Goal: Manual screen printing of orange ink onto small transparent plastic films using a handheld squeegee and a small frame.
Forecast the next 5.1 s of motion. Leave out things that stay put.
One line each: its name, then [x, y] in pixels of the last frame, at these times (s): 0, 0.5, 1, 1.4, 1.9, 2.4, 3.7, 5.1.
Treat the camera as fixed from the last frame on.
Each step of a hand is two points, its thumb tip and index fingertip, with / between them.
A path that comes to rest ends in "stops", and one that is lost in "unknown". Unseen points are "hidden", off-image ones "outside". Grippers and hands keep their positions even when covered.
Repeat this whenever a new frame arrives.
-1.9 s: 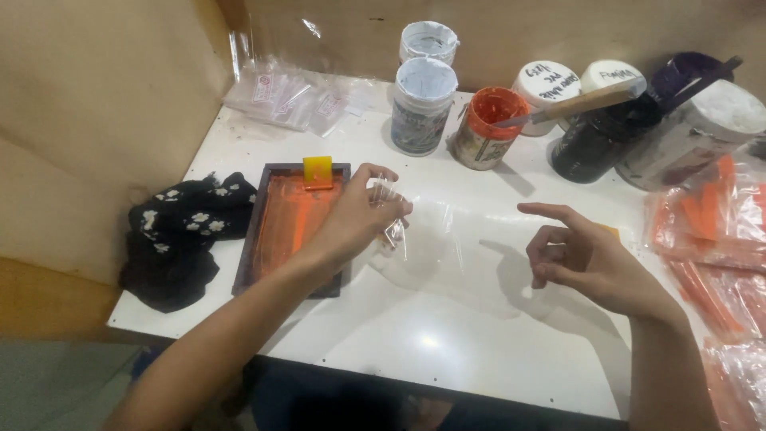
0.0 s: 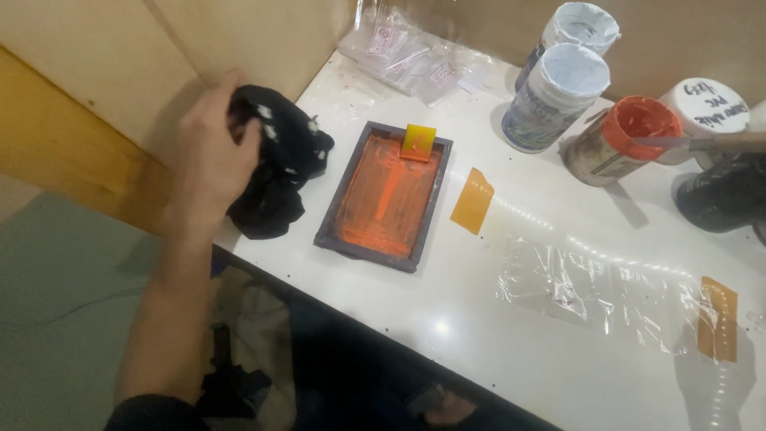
clear plastic film strip: [592, 295] [592, 295] [592, 295] [599, 289] [594, 286] [577, 285] [595, 288] [583, 287]
black cloth with white flowers: [283, 141] [295, 153] stops
small plain black rag: [266, 211] [225, 202] [533, 372] outside [556, 294] [648, 305] [613, 342] [634, 289]
left hand: [245, 120]/[240, 80] [210, 191]/[199, 193] [494, 386]/[498, 369] [551, 336]/[559, 297] [548, 339]/[550, 300] [540, 339]/[551, 296] [547, 333]/[538, 302] [546, 341]/[550, 289]

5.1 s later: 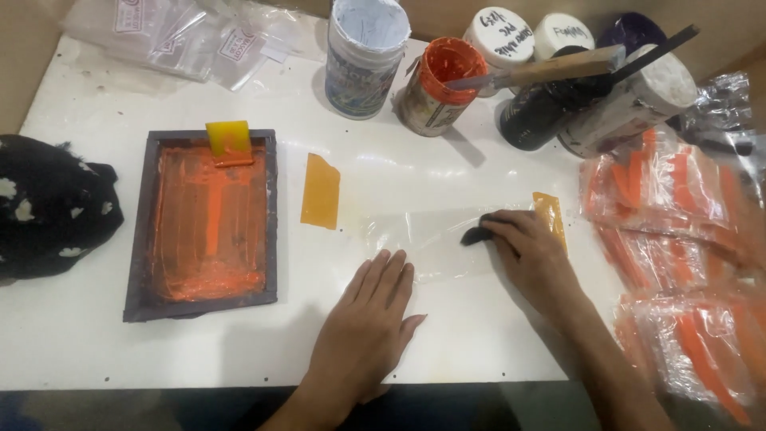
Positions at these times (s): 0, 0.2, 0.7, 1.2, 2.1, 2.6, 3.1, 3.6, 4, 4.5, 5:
clear plastic film strip: [445, 243] [450, 240] [445, 241] [454, 240] [421, 284] [414, 277] [418, 280] [411, 280] [415, 285] [411, 282] [411, 291]
small plain black rag: [485, 231] [526, 210] [516, 221] [545, 225] [621, 339] [450, 286] [570, 256] [495, 237] [586, 264] [130, 297] outside
left hand: [424, 317]/[413, 265] [425, 318]/[414, 266] [424, 318]/[413, 264] [383, 247]/[389, 208] [326, 326]/[347, 316] [453, 328]/[444, 276] [452, 331]/[445, 274] [452, 332]/[443, 274] [463, 359]/[450, 279] [112, 313]/[122, 269] [207, 293]/[200, 251]
right hand: [492, 236]/[484, 221] [538, 213]/[531, 205] [513, 227]/[506, 220] [535, 226]/[537, 215] [616, 334]/[624, 304] [455, 313]/[446, 279] [574, 256]/[575, 233] [513, 254]/[502, 218] [597, 275]/[596, 251] [479, 298]/[473, 274] [475, 294]/[481, 265]

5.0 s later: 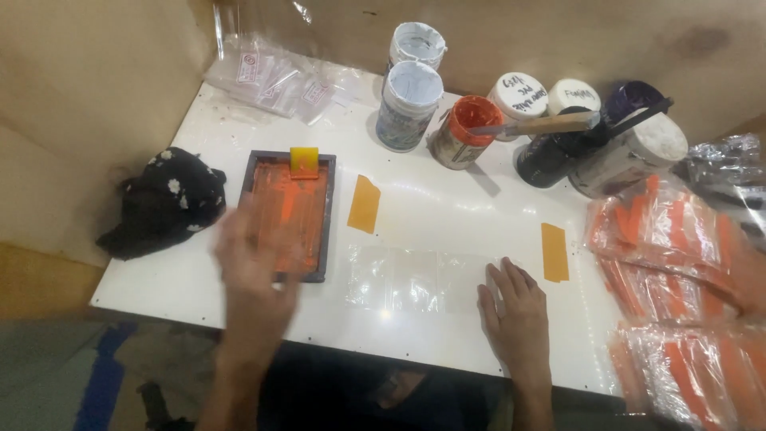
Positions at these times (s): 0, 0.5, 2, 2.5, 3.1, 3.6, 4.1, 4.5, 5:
clear plastic film strip: [431, 283] [434, 269] [452, 257] [452, 258] [446, 252] [443, 245] [445, 238] [443, 242] [449, 237]
left hand: [293, 248]/[292, 220] [393, 290]/[388, 277] [402, 291]/[400, 257] [401, 292]/[394, 252] [402, 291]/[396, 248] [335, 275]/[340, 238] [252, 241]/[251, 210] [407, 271]/[405, 246] [398, 274]/[397, 250]
right hand: [482, 289]/[490, 267] [489, 286]/[497, 270] [491, 289]/[501, 264] [495, 285]/[507, 262] [494, 284]/[509, 260] [496, 284]/[504, 238] [423, 267]/[423, 231] [503, 275]/[511, 252] [506, 284]/[511, 261]

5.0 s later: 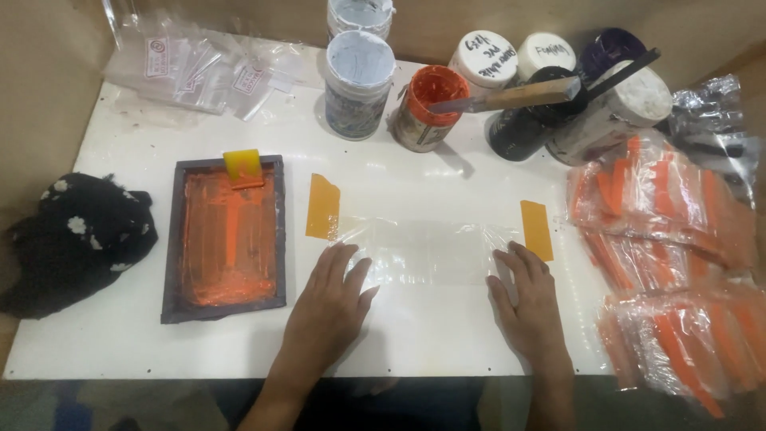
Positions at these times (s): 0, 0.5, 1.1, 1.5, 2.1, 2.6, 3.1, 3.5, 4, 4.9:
small screen printing frame with orange ink: [227, 238] [227, 238] [227, 238] [234, 233] [313, 243] [347, 247] [349, 245] [343, 247] stops
small yellow squeegee: [243, 169] [243, 169] [243, 169] [243, 169] [324, 166] [360, 182] [360, 181] [354, 184] [358, 183] [351, 233]
left hand: [373, 290]/[369, 263] [372, 292]/[369, 262] [182, 286]/[158, 266] [187, 283]/[182, 264] [265, 294]/[253, 274] [304, 289]/[292, 270] [311, 287]/[296, 267] [341, 295]/[280, 248] [385, 310]/[302, 241] [383, 307]/[301, 238]
right hand: [492, 282]/[496, 255] [493, 280]/[498, 254] [457, 293]/[460, 267] [409, 308]/[407, 275] [402, 329]/[401, 285] [404, 316]/[407, 279] [407, 311]/[408, 273] [410, 295]/[422, 248] [371, 185]/[363, 168] [391, 261]/[357, 232]

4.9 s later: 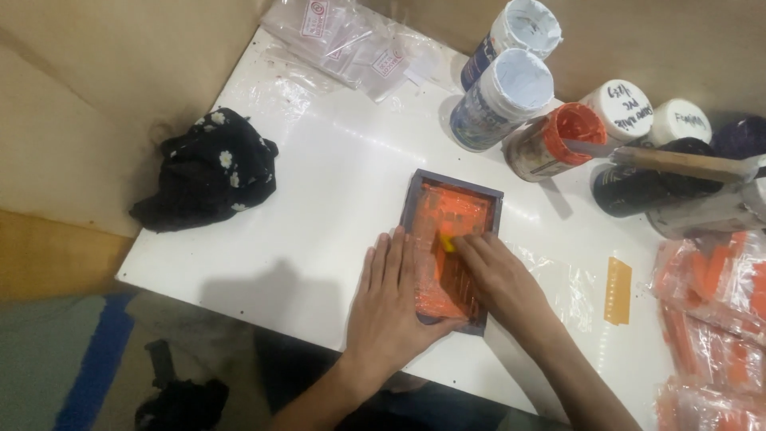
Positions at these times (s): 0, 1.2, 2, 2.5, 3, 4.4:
small yellow squeegee: [449, 242] [460, 258] [437, 274] [442, 278] [423, 302] [443, 256]
right hand: [473, 279]/[452, 242] [468, 284]/[464, 257] [446, 293]/[438, 274] [454, 289]/[447, 276] [437, 317]/[419, 298] [452, 287]/[450, 255]

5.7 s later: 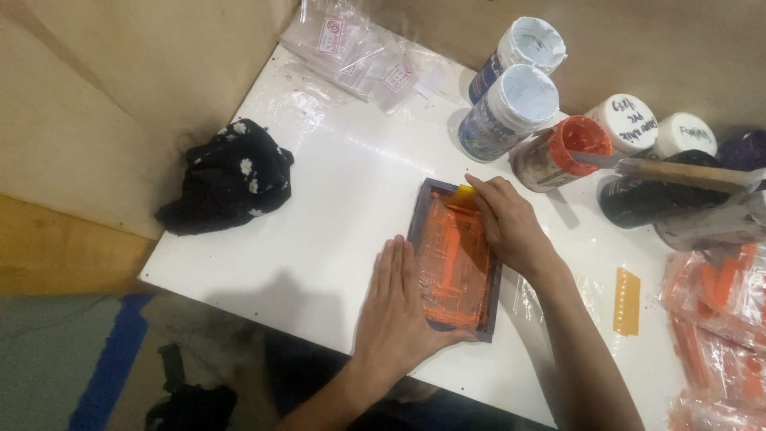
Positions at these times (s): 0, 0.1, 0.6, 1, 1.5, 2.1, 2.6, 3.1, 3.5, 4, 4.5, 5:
small screen printing frame with orange ink: [455, 259] [454, 259] [454, 258] [456, 260] [419, 239] [498, 272] [504, 279] [504, 278] [510, 279] [503, 276] stops
small yellow squeegee: [463, 196] [464, 197] [470, 195] [471, 196] [431, 166] [516, 201] [519, 216] [517, 216] [509, 214] [507, 243] [496, 282] [496, 264]
left hand: [479, 341]/[406, 243] [479, 341]/[406, 243] [423, 277]/[401, 239] [416, 272]/[405, 248] [377, 257]/[366, 237] [455, 288]/[444, 258] [464, 291]/[457, 264] [486, 305]/[456, 256] [519, 360]/[482, 266] [515, 358]/[468, 263] stops
right hand: [480, 201]/[468, 178] [481, 201]/[471, 173] [548, 242]/[535, 208] [548, 238]/[534, 213] [564, 236]/[540, 207] [570, 260]/[559, 233] [556, 263]/[545, 251] [552, 257]/[552, 238] [528, 222]/[526, 193] [522, 255]/[516, 246] [507, 319]/[502, 276] [508, 294]/[504, 262]

